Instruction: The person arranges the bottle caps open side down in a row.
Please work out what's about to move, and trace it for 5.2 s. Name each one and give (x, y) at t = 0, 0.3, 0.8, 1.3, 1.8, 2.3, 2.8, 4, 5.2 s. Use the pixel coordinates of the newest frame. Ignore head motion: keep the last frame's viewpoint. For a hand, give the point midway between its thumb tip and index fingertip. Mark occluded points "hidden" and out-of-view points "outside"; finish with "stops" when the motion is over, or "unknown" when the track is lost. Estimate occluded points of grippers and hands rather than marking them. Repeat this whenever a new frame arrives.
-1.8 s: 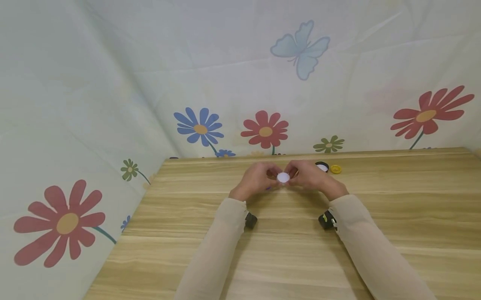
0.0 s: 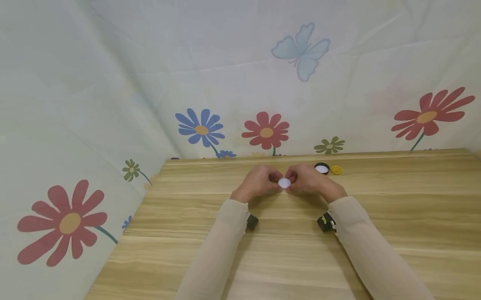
left hand: (277, 183) (278, 181) (278, 174) (289, 170) (298, 168) (298, 171) (297, 175) (294, 175) (294, 169)
right hand: (281, 184) (282, 183) (285, 178) (295, 174) (303, 170) (304, 172) (304, 173) (299, 174) (300, 169)

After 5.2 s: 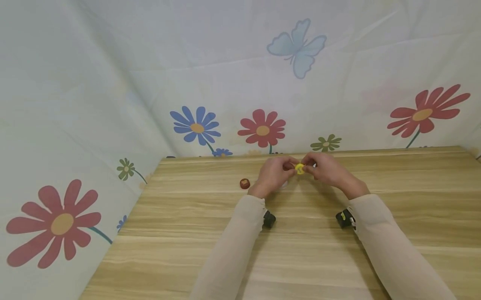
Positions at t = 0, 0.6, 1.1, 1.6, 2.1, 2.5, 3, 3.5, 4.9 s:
bright yellow bottle cap: (300, 168) (300, 168) (300, 169) (299, 172) (299, 175) (299, 178) (300, 179) stops
left hand: (291, 167) (292, 167) (291, 169) (291, 172) (292, 176) (291, 178) (292, 179) (292, 180) (300, 166)
right hand: (296, 167) (297, 166) (296, 170) (296, 172) (296, 176) (295, 179) (296, 181) (296, 182) (305, 167)

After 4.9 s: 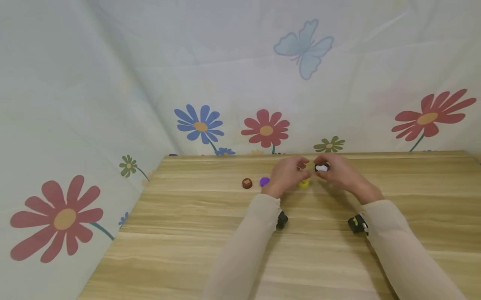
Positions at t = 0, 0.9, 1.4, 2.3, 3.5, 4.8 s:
left hand: (303, 167) (312, 169) (312, 172) (311, 166) stops
right hand: (308, 168) (319, 168) (318, 170) (319, 165) (320, 162) (317, 166)

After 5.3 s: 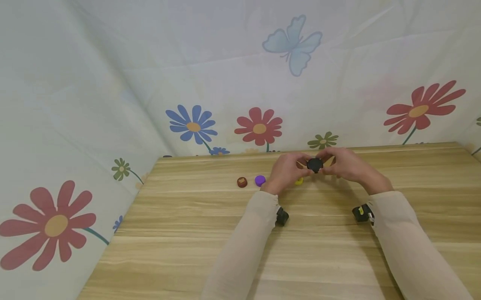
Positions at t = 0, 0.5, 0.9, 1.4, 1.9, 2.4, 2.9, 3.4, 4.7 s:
large black cap with white liner: (315, 164) (315, 166) (314, 168) (314, 170) (314, 172) stops
right hand: (311, 165) (310, 167) (309, 169) (309, 172) (309, 173) stops

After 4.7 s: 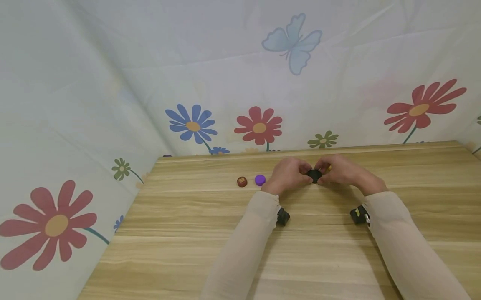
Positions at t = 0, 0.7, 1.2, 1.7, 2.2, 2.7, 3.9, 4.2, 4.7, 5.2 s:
left hand: (305, 174) (306, 171) (309, 164) (317, 163) (322, 163) (323, 167) (321, 162) stops
right hand: (309, 176) (310, 173) (317, 165) (326, 164) (329, 166) (328, 168) (326, 162) (326, 161) stops

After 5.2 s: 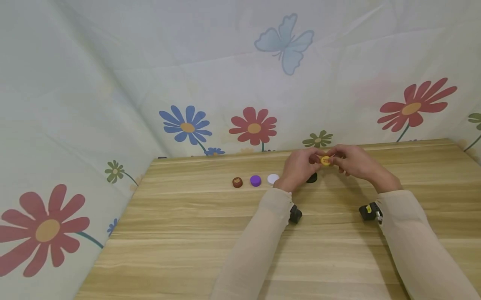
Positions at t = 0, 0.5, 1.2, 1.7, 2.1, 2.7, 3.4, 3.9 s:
orange-yellow bottle cap: (325, 160) (325, 161) (326, 166) (327, 170) stops
left hand: (317, 160) (317, 161) (317, 166) stops
right hand: (321, 158) (321, 161) (321, 167) (321, 170) stops

